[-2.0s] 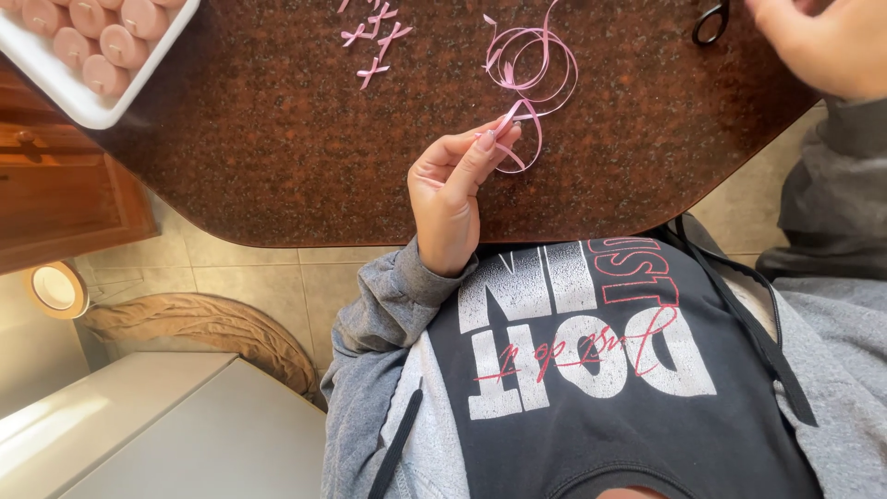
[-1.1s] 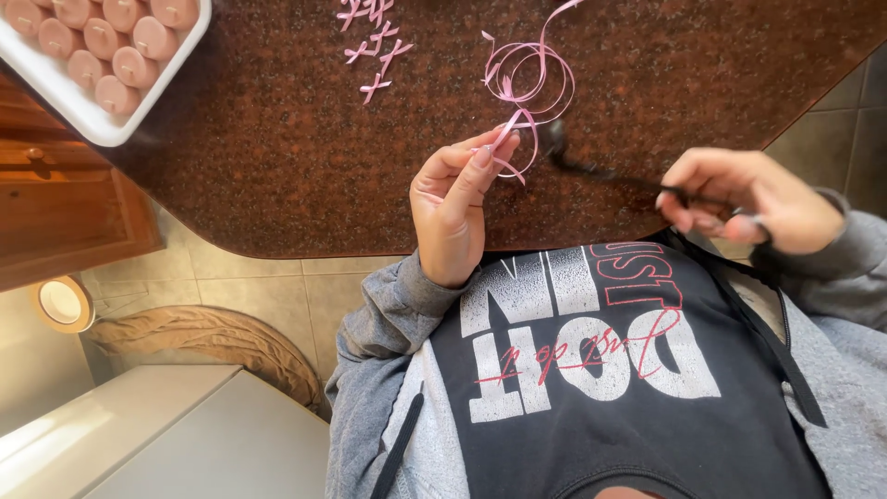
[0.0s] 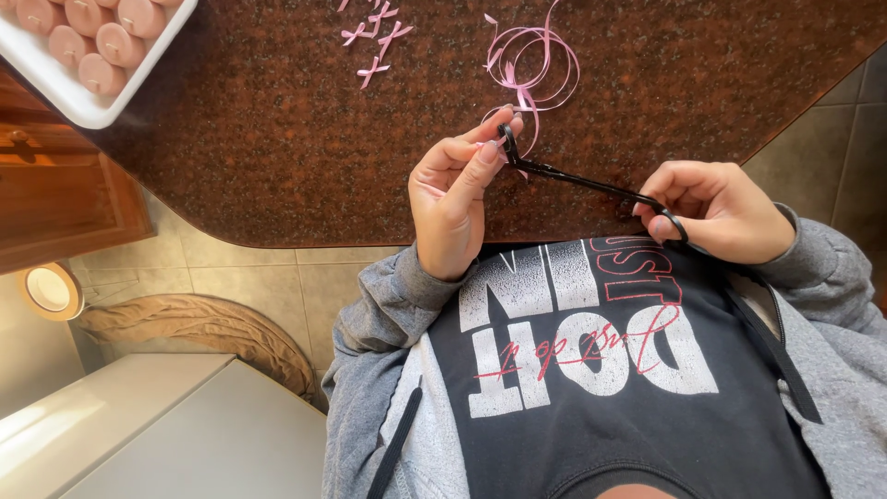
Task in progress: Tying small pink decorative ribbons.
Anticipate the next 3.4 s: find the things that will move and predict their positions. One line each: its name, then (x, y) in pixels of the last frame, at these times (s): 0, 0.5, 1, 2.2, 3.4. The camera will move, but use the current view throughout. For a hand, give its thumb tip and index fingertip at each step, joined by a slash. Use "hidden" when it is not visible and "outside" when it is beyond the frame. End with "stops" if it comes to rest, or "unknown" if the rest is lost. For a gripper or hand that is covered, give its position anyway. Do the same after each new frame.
black wick-trimmer scissors: (596, 184) (598, 194) (590, 185) (585, 176) (655, 54)
small pink ribbon bow: (499, 144) (476, 133) (473, 134) (475, 134) (314, 68)
left hand: (492, 151)/(485, 165) (468, 137)/(473, 139) (465, 134)/(473, 131) (471, 134)/(476, 140) (245, 32)/(249, 41)
right hand: (649, 228)/(645, 214) (664, 253)/(635, 198) (654, 247)/(635, 189) (642, 218)/(642, 204) (686, 129)/(685, 109)

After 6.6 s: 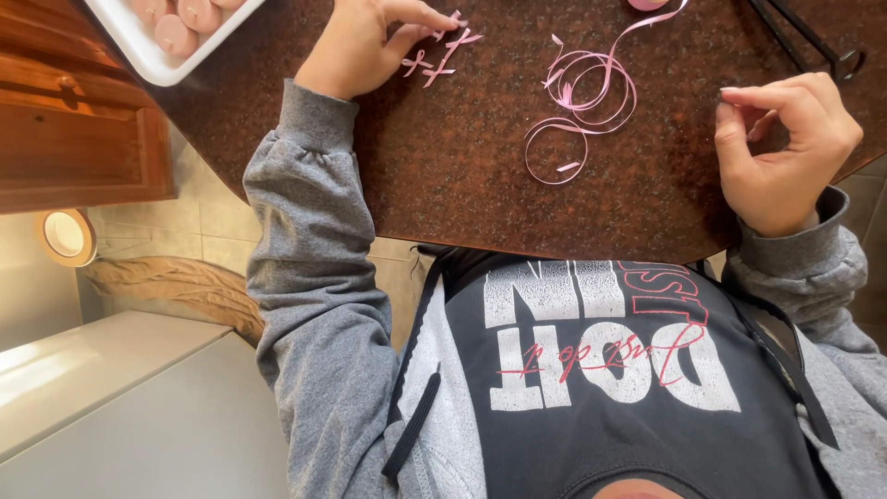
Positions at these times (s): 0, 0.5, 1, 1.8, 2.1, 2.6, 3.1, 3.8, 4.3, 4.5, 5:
long curly pink ribbon: (582, 100) (582, 100) (582, 100) (582, 100) (589, 104) (610, 95) (610, 114) (576, 122) (583, 122) stops
small pink ribbon bow: (416, 64) (416, 64) (420, 65) (436, 44) (442, 37) stops
left hand: (423, 25)/(451, 23) (425, 51)/(465, 50) (420, 61)/(451, 34) (485, 72)/(488, 56) (553, 124)/(542, 114) (483, 94)/(500, 102) (506, 216)/(511, 219) (540, 172)/(553, 149) (588, 217)/(591, 215) (579, 200)/(589, 198) (583, 194)/(596, 185)
right hand: (730, 100)/(726, 97) (729, 105)/(726, 101) (730, 104)/(726, 100) (723, 110)/(719, 107) (705, 110)/(703, 114) (695, 113)/(695, 116) (657, 166)/(641, 148) (613, 198)/(604, 210) (616, 204)/(615, 220) (612, 196)/(601, 210) (589, 198)/(590, 207)

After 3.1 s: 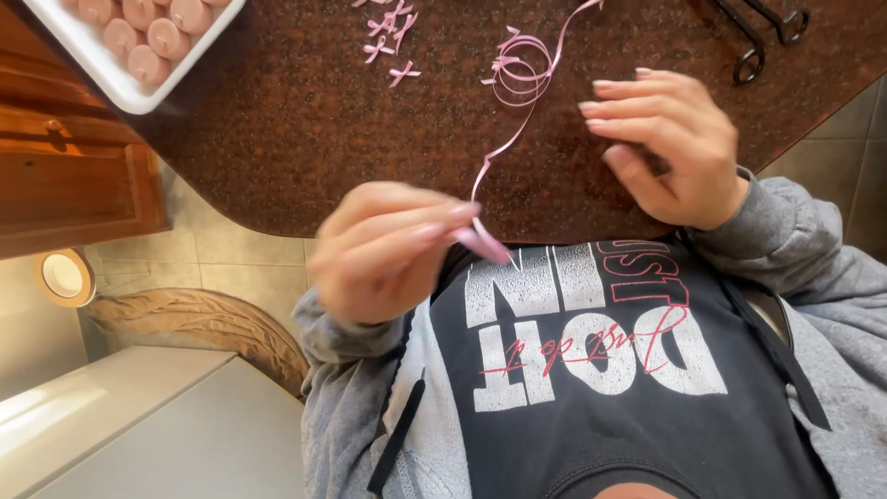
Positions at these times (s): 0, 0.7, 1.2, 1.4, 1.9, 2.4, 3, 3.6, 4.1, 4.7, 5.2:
long curly pink ribbon: (516, 111) (515, 116) (520, 115) (524, 118) (523, 118) (526, 113) (527, 97) (528, 84) (527, 85) (521, 95) (524, 96)
left hand: (448, 221)/(444, 226) (482, 171)/(489, 147) (541, 207)/(545, 205) (530, 192)/(539, 188) (535, 184)/(546, 174) (525, 177)/(533, 186) (537, 177)/(543, 177) (528, 150)/(524, 138) (528, 169)/(530, 151) (536, 188)/(535, 185) (536, 173)/(533, 177)
right hand: (603, 146)/(586, 130) (565, 185)/(561, 196) (571, 190)/(574, 205) (565, 182)/(558, 197) (546, 187)/(550, 195) (567, 178)/(559, 175) (551, 173)/(552, 164) (553, 129)/(551, 141) (555, 165)/(555, 170) (550, 174)/(554, 177) (548, 164)/(548, 168)

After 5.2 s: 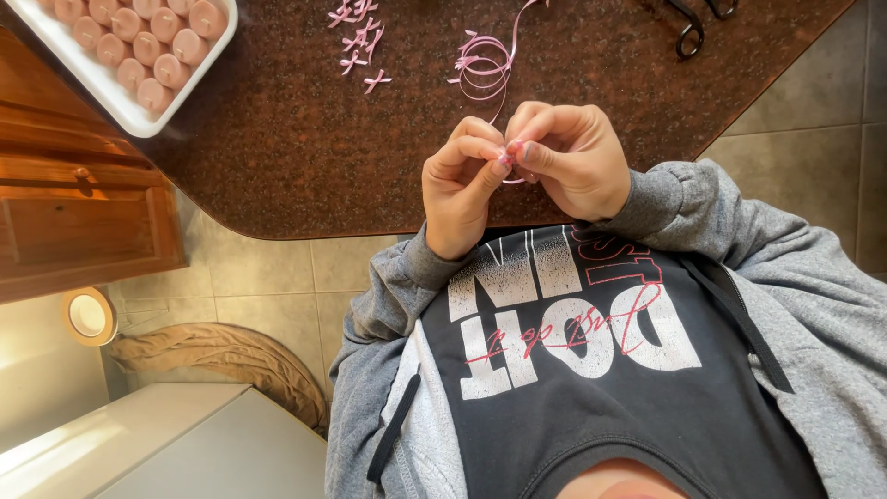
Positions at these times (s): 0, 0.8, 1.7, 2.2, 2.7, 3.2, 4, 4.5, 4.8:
long curly pink ribbon: (489, 89) (484, 88) (484, 92) (479, 99) (479, 112) (479, 110) (481, 107) (478, 98) (477, 98)
left hand: (506, 160)/(503, 163) (495, 144)/(495, 144) (495, 139)/(494, 145) (498, 156)/(494, 161) (495, 169)/(500, 172) (492, 163)/(494, 162) (489, 151)/(487, 150) stops
right hand: (516, 150)/(518, 155) (512, 142)/(497, 138) (508, 133)/(502, 138) (505, 154)/(498, 153) (527, 167)/(503, 162) (513, 164)/(491, 155) (509, 144)/(512, 141) (494, 137)/(500, 142) (498, 131)/(504, 137)

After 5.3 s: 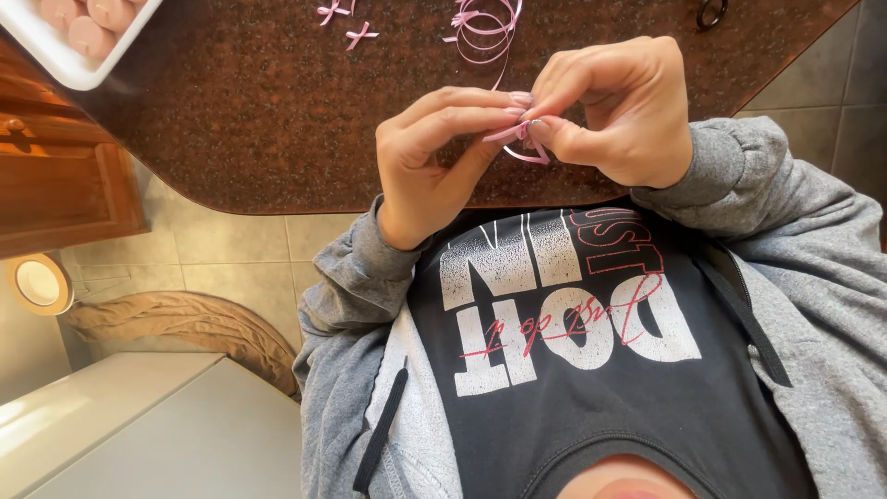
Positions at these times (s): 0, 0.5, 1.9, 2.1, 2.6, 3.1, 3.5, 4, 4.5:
left hand: (512, 125)/(516, 118) (511, 126)/(512, 115) (500, 120)/(499, 108) (499, 117)/(496, 106) (495, 119)/(497, 117) (472, 108)/(475, 108) (489, 124)/(483, 121) (490, 124)/(496, 118) (497, 126)/(503, 125)
right hand: (521, 122)/(536, 126) (519, 107)/(532, 115) (527, 125)/(514, 73) (497, 134)/(492, 83) (500, 113)/(506, 103) (491, 126)/(504, 122) (494, 123)/(497, 105) (500, 112)/(506, 103) (512, 100)/(518, 103)

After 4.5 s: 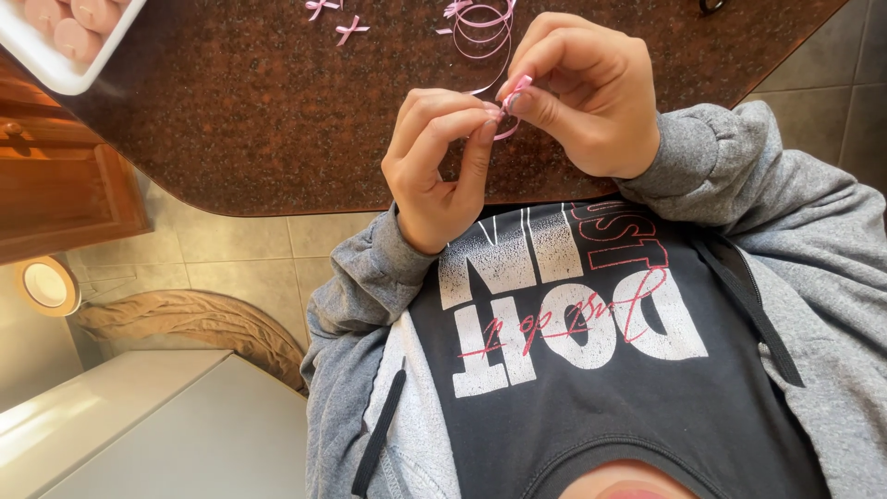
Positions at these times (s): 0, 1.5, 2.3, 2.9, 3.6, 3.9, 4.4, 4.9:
long curly pink ribbon: (496, 78) (497, 83) (501, 91) (506, 94) (522, 115) (509, 112) stops
left hand: (489, 120)/(495, 119) (480, 131)/(483, 123) (491, 163)/(492, 162) (504, 215)/(508, 182) (511, 235)/(521, 230) (527, 241)/(523, 233) (505, 212)/(516, 186) (514, 213)/(519, 186)
right hand: (505, 92)/(512, 95) (506, 129)/(524, 137) (510, 157)/(522, 147) (531, 194)/(531, 175) (549, 267)/(546, 227) (536, 237)/(547, 233) (535, 210)/(550, 206) (531, 202)/(546, 198)

